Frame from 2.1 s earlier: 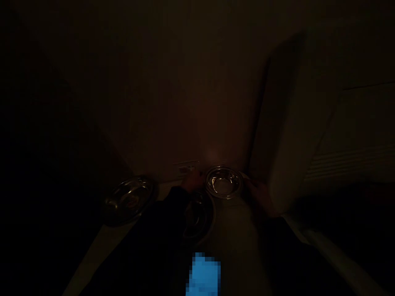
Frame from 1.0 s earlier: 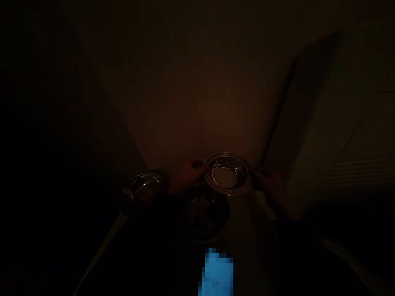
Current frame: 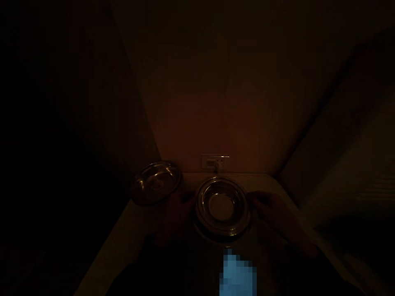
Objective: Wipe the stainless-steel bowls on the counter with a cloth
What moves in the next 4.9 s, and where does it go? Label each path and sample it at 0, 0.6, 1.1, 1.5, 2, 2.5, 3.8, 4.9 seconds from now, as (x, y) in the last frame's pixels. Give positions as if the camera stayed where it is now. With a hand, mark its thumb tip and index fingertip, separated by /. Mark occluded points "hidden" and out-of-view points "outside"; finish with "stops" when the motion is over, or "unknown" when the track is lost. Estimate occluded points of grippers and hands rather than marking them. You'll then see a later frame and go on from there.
small stainless-steel bowl: (222, 205) (220, 208) (220, 209) (219, 210) (218, 209) (219, 209) (220, 209) (245, 192)
wide stainless-steel bowl: (222, 216) (222, 216) (222, 216) (222, 216) (219, 215) (220, 216) (220, 215) (246, 197)
left hand: (198, 193)/(197, 191) (200, 197)/(201, 197) (198, 200)/(199, 202) (197, 199)/(195, 196) (197, 197)/(194, 194) (199, 198)/(195, 194) (200, 199)/(195, 194) (228, 182)/(225, 180)
right hand: (248, 194)/(241, 199) (244, 200)/(239, 202) (244, 202)/(242, 205) (244, 202)/(243, 203) (242, 198)/(239, 196) (244, 198)/(238, 195) (245, 198)/(237, 195) (273, 185)/(267, 182)

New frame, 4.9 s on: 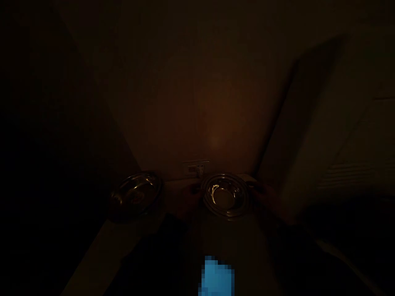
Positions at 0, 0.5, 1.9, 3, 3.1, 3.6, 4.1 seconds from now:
small stainless-steel bowl: (225, 195) (231, 187) (233, 184) stops
wide stainless-steel bowl: (225, 200) (232, 191) stops
left hand: (207, 188)/(205, 186) (215, 182)/(214, 180) (150, 232)/(153, 225) outside/(118, 280) outside/(117, 285) (103, 270)/(114, 262) (86, 217)/(99, 213)
right hand: (248, 185)/(243, 183) (254, 179)/(251, 177) (235, 209)/(229, 203) (149, 289)/(143, 284) (149, 292)/(141, 289) (148, 283)/(146, 283) (155, 214)/(156, 218)

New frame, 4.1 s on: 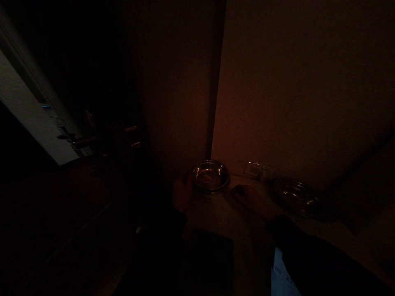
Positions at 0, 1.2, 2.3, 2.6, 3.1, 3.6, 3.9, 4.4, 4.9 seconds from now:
stainless-steel bowl with sticker: (210, 176) (210, 174) (211, 164) (225, 177) (248, 199) (269, 212) (274, 213) (280, 213) (280, 213)
left hand: (190, 176)/(191, 177) (190, 173)/(192, 171) (188, 171)/(190, 172) (198, 175)/(200, 173) (216, 184)/(217, 185) (234, 197)/(234, 197) (236, 198)/(237, 198) (215, 205)/(213, 204) (203, 241)/(194, 235)
right hand: (233, 192)/(230, 196) (225, 169)/(225, 168) (232, 157)/(232, 161) (245, 161)/(244, 166) (260, 177)/(255, 179) (283, 208)/(275, 204) (283, 210)/(277, 205) (284, 212)/(280, 212) (272, 222)/(258, 217)

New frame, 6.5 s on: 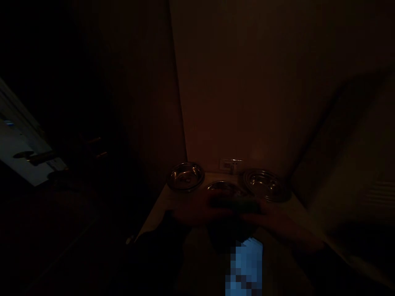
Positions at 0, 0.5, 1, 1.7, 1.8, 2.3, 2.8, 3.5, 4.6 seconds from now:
stainless-steel bowl with sticker: (225, 195) (225, 195) (222, 195) (214, 193) stops
dark green cloth: (231, 216) (258, 192) (246, 201) (231, 212) (232, 213) (231, 216) (231, 212) (231, 214) (228, 213)
left hand: (234, 214)/(235, 200) (204, 190)/(205, 194) (209, 186)/(212, 188) (205, 188)/(210, 187) stops
right hand: (241, 213)/(232, 199) (263, 184)/(260, 181) unknown

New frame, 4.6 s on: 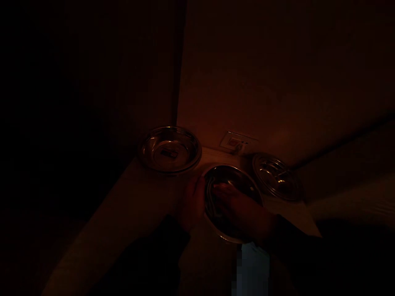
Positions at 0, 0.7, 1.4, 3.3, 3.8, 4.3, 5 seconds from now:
stainless-steel bowl with sticker: (232, 204) (233, 205) (233, 201) (231, 186) (231, 186) (230, 185) (233, 190)
dark green cloth: (223, 206) (223, 208) (223, 200) hidden hidden (220, 181) (222, 189)
left hand: (202, 176)/(210, 174) (203, 176)/(210, 177) (203, 176)/(209, 175) (205, 167)/(209, 167) stops
right hand: (218, 201)/(208, 193) (219, 214)/(203, 206) (217, 198)/(211, 195) unknown

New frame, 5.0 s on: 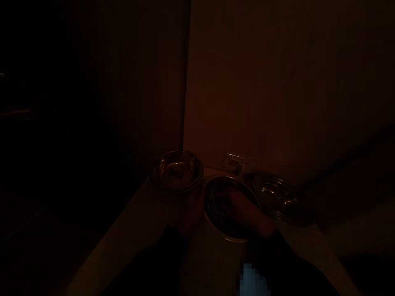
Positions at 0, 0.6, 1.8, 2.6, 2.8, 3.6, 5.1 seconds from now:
stainless-steel bowl with sticker: (233, 209) (234, 209) (229, 200) (230, 201) (230, 201) (230, 208) (230, 209)
dark green cloth: (223, 208) (229, 211) (229, 206) (229, 207) (229, 207) (231, 211) (231, 212)
left hand: (204, 186)/(211, 185) (212, 188)/(215, 185) (203, 179)/(208, 175) (204, 179)/(209, 176) (204, 179)/(208, 176) (207, 184)/(211, 181) (208, 184)/(213, 184)
right hand: (219, 201)/(211, 196) (225, 201)/(216, 197) (229, 200)/(221, 195) (229, 203)/(218, 195) (228, 202)/(218, 196) (229, 208)/(221, 208) (229, 210)/(221, 210)

